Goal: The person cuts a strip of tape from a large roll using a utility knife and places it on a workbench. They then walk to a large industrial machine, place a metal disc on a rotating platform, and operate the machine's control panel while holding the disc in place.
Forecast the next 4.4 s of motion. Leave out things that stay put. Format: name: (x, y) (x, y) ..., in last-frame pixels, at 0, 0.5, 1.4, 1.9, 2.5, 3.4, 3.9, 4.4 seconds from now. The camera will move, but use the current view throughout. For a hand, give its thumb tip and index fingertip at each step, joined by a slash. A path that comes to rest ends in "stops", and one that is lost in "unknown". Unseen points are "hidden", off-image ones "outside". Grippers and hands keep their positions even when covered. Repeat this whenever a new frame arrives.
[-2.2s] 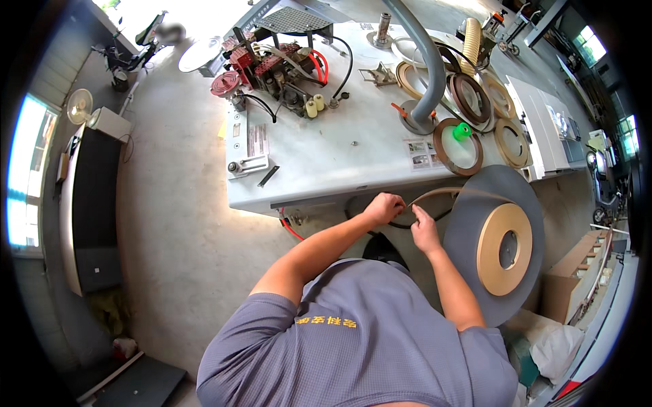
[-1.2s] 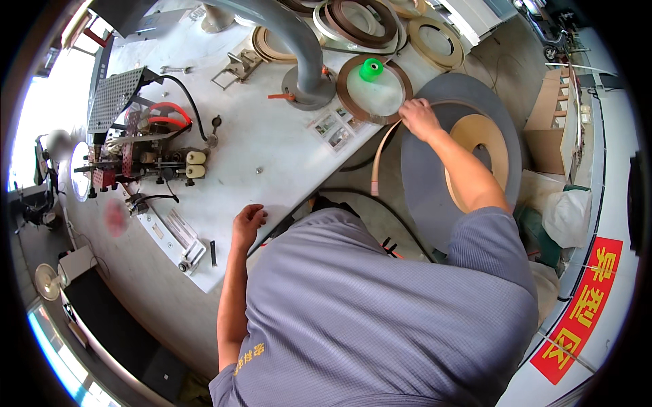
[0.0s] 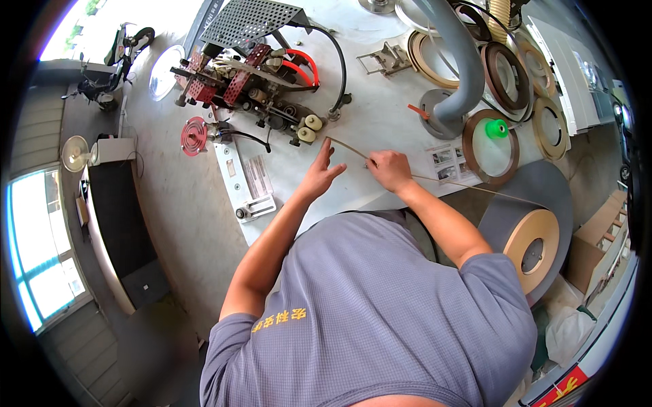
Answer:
tan edge banding tape strip: (362, 156) (340, 149) (341, 139) (332, 146) (329, 130) (323, 132) (334, 136) (319, 133)
left hand: (344, 165)/(327, 142) (332, 160)/(322, 140) (305, 170)/(299, 156) (332, 167)/(322, 143) (326, 168)/(326, 156) (307, 167)/(313, 168) (304, 164)/(308, 163) (261, 134)/(258, 125)
right hand: (369, 162)/(375, 164) (349, 157)/(347, 156) (357, 149)/(354, 149) (349, 159)/(348, 159) (344, 141)/(344, 143) (331, 140)/(333, 142) (354, 148)/(354, 148) (336, 146)/(336, 147)

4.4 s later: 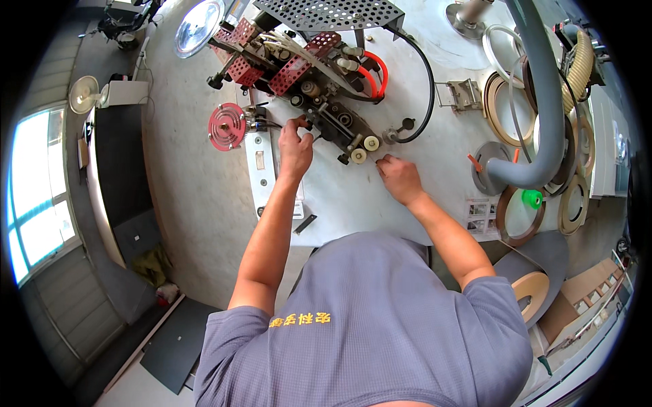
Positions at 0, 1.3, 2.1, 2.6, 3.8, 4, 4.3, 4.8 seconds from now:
tan edge banding tape strip: (377, 162) (374, 155) (378, 159) (376, 190) (376, 190) (376, 190) (376, 190) hidden
left hand: (306, 134)/(303, 122) (313, 127)/(315, 119) (304, 187)/(307, 168) (298, 255)/(302, 248) (238, 268)/(242, 267) (223, 256)/(226, 256) (194, 233)/(198, 234) (93, 134)/(104, 143)
right hand: (382, 168)/(382, 168) (385, 161)/(383, 160) (382, 155)/(383, 156) (378, 196)/(381, 173) (313, 268)/(327, 262) (287, 256)/(298, 254) (247, 195)/(250, 191) (252, 188)/(257, 187)

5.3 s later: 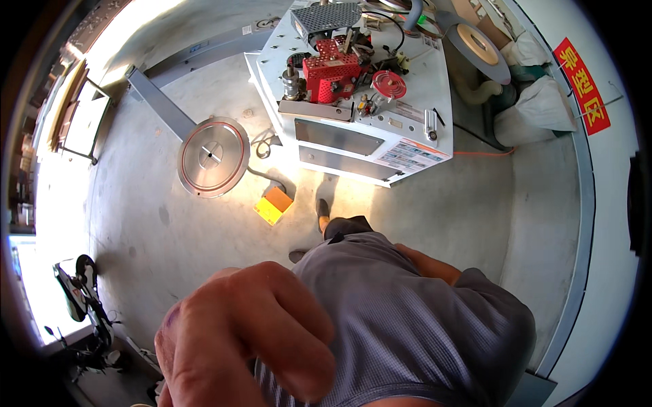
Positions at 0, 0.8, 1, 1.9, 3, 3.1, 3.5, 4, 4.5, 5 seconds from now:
round metal disc with red ring: (213, 157) (213, 157) (213, 157) (211, 155) (246, 140) (245, 139) (247, 141) (253, 146) (245, 136) (238, 129)
gray articulated swing arm: (161, 104) (161, 104) (161, 104) (164, 105) (180, 98) (175, 98) (176, 98) (179, 102) (186, 108) (184, 111)
right hand: (390, 251)/(387, 250) (372, 207)/(369, 207) (380, 218)/(378, 220) (356, 239)/(354, 238) (243, 174)/(258, 153) (242, 173)/(260, 153) (239, 164)/(261, 156) (219, 165)/(245, 169) (235, 124)/(253, 121) (211, 116)/(231, 116)

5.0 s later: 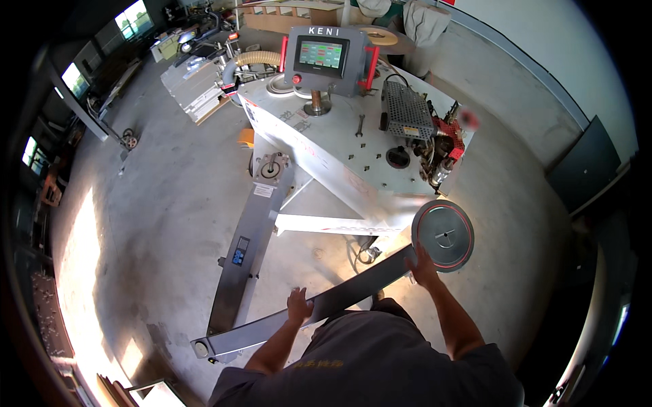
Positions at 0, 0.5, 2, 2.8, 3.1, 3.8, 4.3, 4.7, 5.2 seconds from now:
gray articulated swing arm: (311, 310) (314, 306) (315, 313) (314, 312) (314, 311) (317, 305) (314, 302) stops
left hand: (311, 303)/(303, 288) (326, 305)/(314, 290) (304, 297)/(301, 302) (304, 298)/(302, 302) (302, 297)/(299, 302) (301, 292)/(297, 297) (295, 294)/(293, 298) stops
right hand: (405, 261)/(418, 241) (438, 261)/(452, 248) (451, 237)/(467, 229) (454, 242)/(469, 231) (413, 237)/(423, 221) (440, 276)/(448, 258) (467, 276)/(482, 269) (426, 277)/(441, 256) (419, 278)/(433, 255)

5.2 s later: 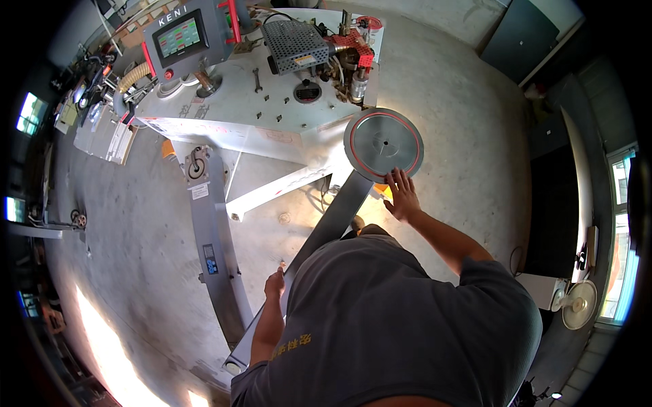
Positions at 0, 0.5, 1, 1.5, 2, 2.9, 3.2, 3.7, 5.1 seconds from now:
round metal disc with red ring: (384, 144) (385, 145) (385, 145) (386, 144) (386, 143) (386, 144) (386, 145) hidden (403, 156)
gray articulated swing arm: (301, 263) (302, 264) (302, 264) (304, 268) (301, 276) (302, 273) (302, 275) (303, 274) (308, 284)
left hand: (279, 268)/(282, 276) (280, 269)/(282, 277) (280, 269)/(281, 277) (281, 270)/(283, 277) (282, 269)/(285, 275) (283, 269)/(285, 275) (283, 269)/(285, 275) (283, 270)/(285, 275) (293, 277)/(296, 279)

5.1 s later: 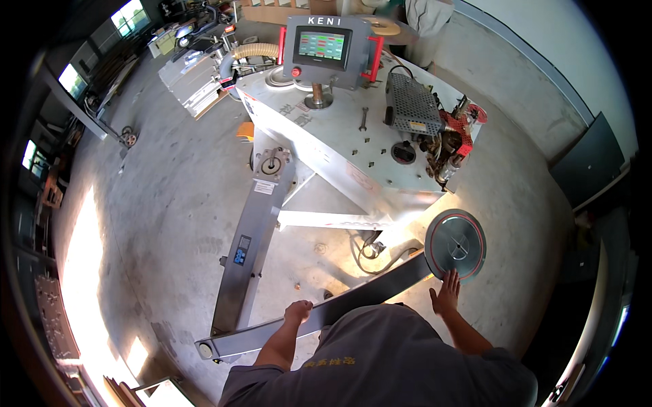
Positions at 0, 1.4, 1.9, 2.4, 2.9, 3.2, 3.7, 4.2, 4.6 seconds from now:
right hand: (433, 290)/(453, 271) (461, 256)/(482, 249) (444, 295)/(462, 274) (440, 290)/(454, 266) (477, 258)/(492, 252) (453, 247)/(467, 235) (439, 278)/(451, 260) (446, 234)/(465, 226) (446, 280)/(463, 261)

